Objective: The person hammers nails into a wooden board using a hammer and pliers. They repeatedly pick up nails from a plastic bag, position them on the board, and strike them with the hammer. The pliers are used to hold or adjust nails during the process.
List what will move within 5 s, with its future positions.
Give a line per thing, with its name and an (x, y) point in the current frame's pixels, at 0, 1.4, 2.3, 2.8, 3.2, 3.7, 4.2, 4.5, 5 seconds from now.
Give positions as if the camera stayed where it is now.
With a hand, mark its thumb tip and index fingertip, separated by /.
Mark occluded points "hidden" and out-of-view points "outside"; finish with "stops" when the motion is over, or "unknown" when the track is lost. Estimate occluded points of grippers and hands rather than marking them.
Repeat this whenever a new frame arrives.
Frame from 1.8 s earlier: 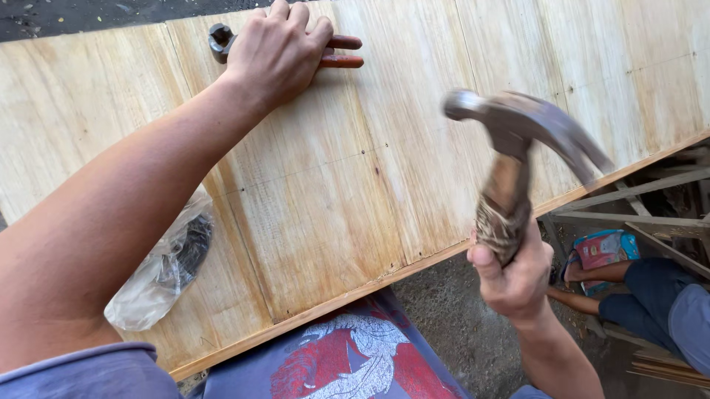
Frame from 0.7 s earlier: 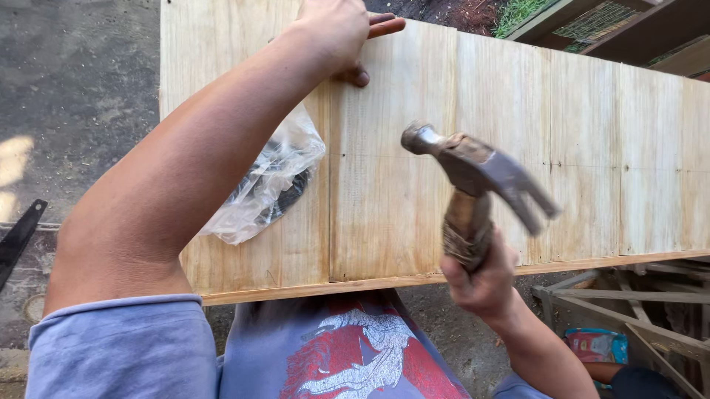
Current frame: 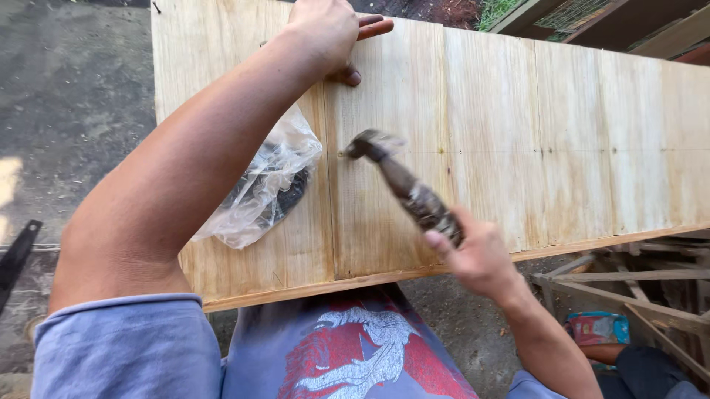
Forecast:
claw hammer with wrapped wooden handle: (402, 184) (541, 140) (413, 161) (428, 188) stops
red-handled pincer pliers: (364, 27) (473, 150) stops
clear plastic bag of nails: (264, 186) (221, 143) (288, 93) (285, 98) (287, 105) (287, 111) (281, 107) stops
left hand: (351, 84)/(355, 32) (213, 198)/(185, 138) (310, 175)/(328, 150) (285, 156)/(282, 135) (265, 119)/(281, 110) (278, 108)/(291, 95) (300, 124)/(298, 115) (298, 112)/(283, 109) (298, 135)/(297, 125)
right hand: (431, 236)/(445, 220) (519, 171)/(545, 164) (424, 209)/(449, 183) (333, 160)/(324, 121) (326, 184)/(334, 131) (322, 192)/(331, 136) stops

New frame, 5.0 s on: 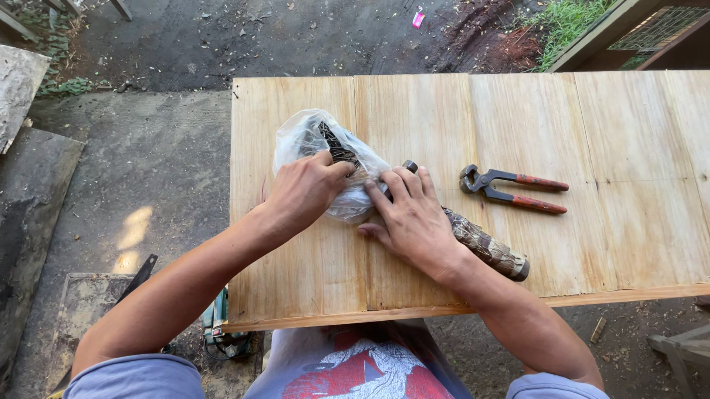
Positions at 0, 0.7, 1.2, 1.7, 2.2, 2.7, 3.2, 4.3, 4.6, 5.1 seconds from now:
claw hammer with wrapped wooden handle: (459, 225) (459, 225) (459, 225) (459, 225) (459, 225) (459, 225) (440, 209) (556, 347) (519, 331) (451, 310)
small dark nail: hidden hidden hidden hidden hidden hidden hidden (309, 307) (355, 300) (356, 290)
left hand: (345, 181)/(345, 173) (338, 160)/(331, 157) (334, 162)/(333, 161) (344, 171)/(342, 163) (330, 157)/(325, 151) (347, 189)/(337, 180) (348, 199)/(343, 192) (304, 314)/(308, 303) (343, 308)/(346, 297) (353, 294)/(355, 245)
right hand: (363, 230)/(368, 180) (363, 232)/(371, 181) (364, 229)/(371, 181) (364, 230)/(369, 181) (361, 226)/(369, 178) (365, 223)/(376, 165) (470, 247)/(490, 206) (505, 398)/(523, 362) (484, 394)/(496, 353) (455, 387)/(451, 362)

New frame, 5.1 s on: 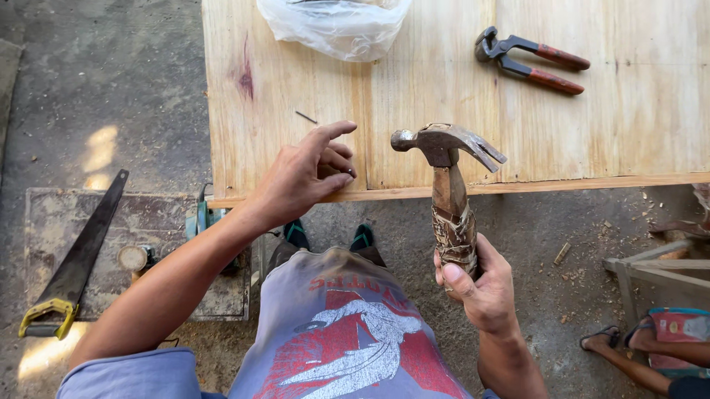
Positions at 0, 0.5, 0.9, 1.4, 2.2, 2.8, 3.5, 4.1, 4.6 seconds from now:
claw hammer with wrapped wooden handle: (449, 194) (439, 210) (424, 225) (433, 227) (430, 235) (430, 234) (432, 231) (431, 226) (417, 229)
left hand: (347, 178)/(349, 123) (350, 182)/(359, 128) (352, 181)/(360, 127) (354, 184)/(361, 133) (355, 187)/(361, 139) (355, 189)/(361, 146) (355, 188)/(359, 155) (354, 186)/(361, 142) (354, 186)/(362, 143)
right hand: (448, 265)/(444, 246) (439, 284)/(439, 269) (430, 290)/(442, 263) (435, 295)/(453, 259) (435, 297)/(455, 254) (434, 296)/(454, 255) (436, 294)/(453, 257) (442, 295)/(465, 252) (437, 292)/(459, 253)

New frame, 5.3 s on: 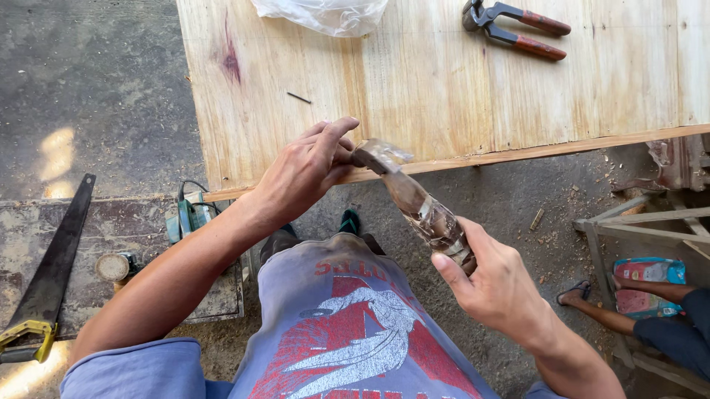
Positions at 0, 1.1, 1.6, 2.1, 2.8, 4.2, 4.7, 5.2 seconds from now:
claw hammer with wrapped wooden handle: (414, 202) (427, 196) (429, 201) (453, 215) (432, 202) (439, 205) (427, 205) (427, 207)
left hand: (350, 169)/(354, 122) (298, 83)/(296, 76) (361, 25)/(359, 21) (360, 35)/(359, 40) (352, 173)/(346, 167) (358, 172)/(351, 170) (346, 78)/(338, 80) (328, 61)/(331, 49)
right hand: (442, 260)/(457, 221) (440, 257)/(457, 225) (440, 261)/(460, 229) (455, 273)/(479, 241) (450, 260)/(466, 226) (448, 259)/(466, 226) (444, 261)/(464, 225) (450, 262)/(471, 225)

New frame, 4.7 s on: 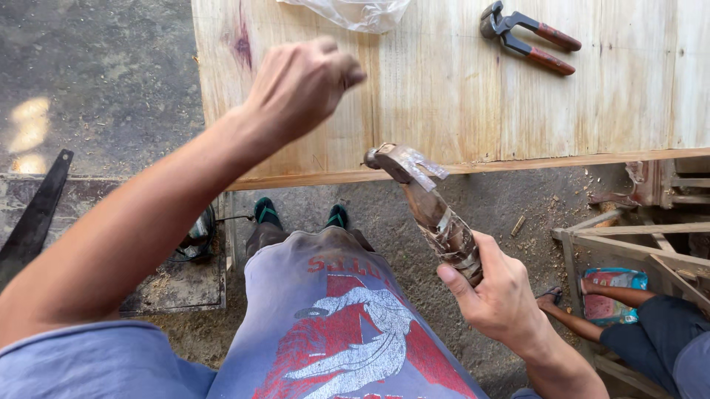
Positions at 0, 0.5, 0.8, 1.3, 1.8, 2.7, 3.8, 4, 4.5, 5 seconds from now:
claw hammer with wrapped wooden handle: (428, 211) (428, 212) (452, 188) (460, 191) (432, 211) (430, 212) (442, 163) (469, 189) (437, 208) (444, 213)
left hand: (355, 75)/(346, 76) (337, 55)/(341, 43) (342, 56)/(341, 48) (356, 170)/(359, 167) (354, 172)/(358, 163) (350, 45)/(354, 37) (346, 50)/(347, 46) stops
right hand: (442, 268)/(464, 232) (448, 269)/(471, 233) (471, 257)/(488, 231) (475, 262)/(488, 239) (448, 270)/(469, 233) (450, 272)/(471, 237) (487, 223)/(497, 213) (474, 250)/(492, 217) (462, 269)/(482, 230) (458, 273)/(481, 235)

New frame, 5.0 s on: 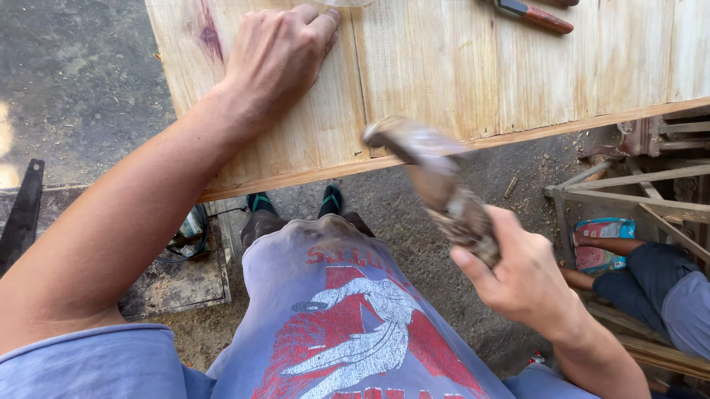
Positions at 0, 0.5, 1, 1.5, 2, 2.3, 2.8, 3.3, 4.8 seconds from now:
claw hammer with wrapped wooden handle: (442, 193) (466, 211) (439, 136) (450, 160) (460, 205) (469, 206) (435, 212) (450, 148) (459, 209)
right hand: (461, 254)/(481, 212) (465, 263)/(490, 216) (491, 188)/(513, 181) (485, 228)/(506, 198) (458, 254)/(484, 209) (456, 254)/(484, 208) (452, 268)/(476, 222) (500, 197)/(489, 199) (459, 258)/(486, 211)

